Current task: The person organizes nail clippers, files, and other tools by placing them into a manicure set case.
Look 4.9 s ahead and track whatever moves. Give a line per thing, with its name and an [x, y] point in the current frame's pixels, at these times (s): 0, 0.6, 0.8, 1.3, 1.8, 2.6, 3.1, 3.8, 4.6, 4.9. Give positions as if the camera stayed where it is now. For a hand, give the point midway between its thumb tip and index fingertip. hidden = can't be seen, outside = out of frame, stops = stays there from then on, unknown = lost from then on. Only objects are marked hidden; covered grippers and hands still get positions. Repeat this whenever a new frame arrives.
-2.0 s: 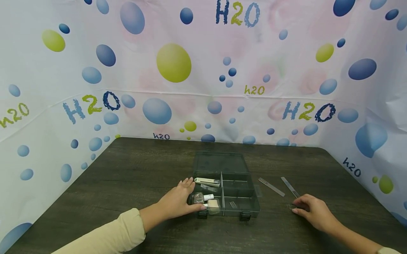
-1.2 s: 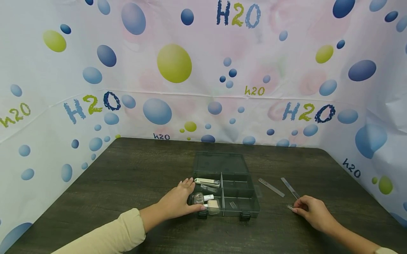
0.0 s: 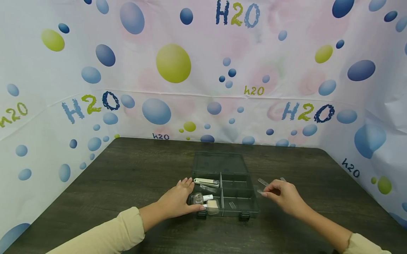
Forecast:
small clear plastic piece: [260, 192] [239, 200] [239, 201] [242, 207] stops
translucent pinkish nail file: [270, 186] [270, 186] [270, 186] [270, 186] [270, 186] [270, 187] [270, 187] [269, 188] [258, 175] [248, 175]
right hand: [263, 196] [241, 202] [241, 204] [240, 201] [263, 179] [278, 190] [278, 194] [278, 194] [268, 182] [258, 181]

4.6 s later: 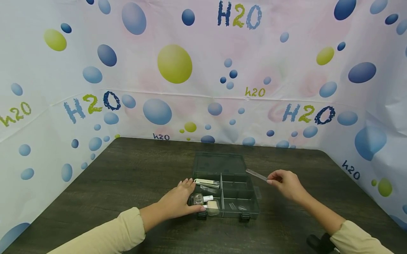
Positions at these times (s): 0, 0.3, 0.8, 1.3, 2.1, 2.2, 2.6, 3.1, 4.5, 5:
translucent pinkish nail file: [259, 176] [248, 176] [235, 183] stops
right hand: [268, 183] [258, 182] [243, 186] [243, 187] [243, 184] [244, 181] [259, 179] [281, 187] unknown

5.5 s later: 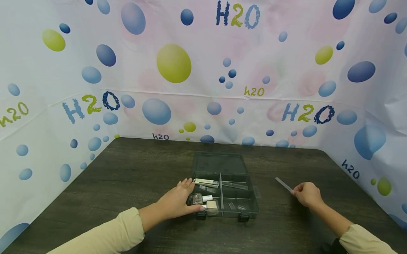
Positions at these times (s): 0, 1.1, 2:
translucent bluish nail file: hidden [260, 177] [236, 185]

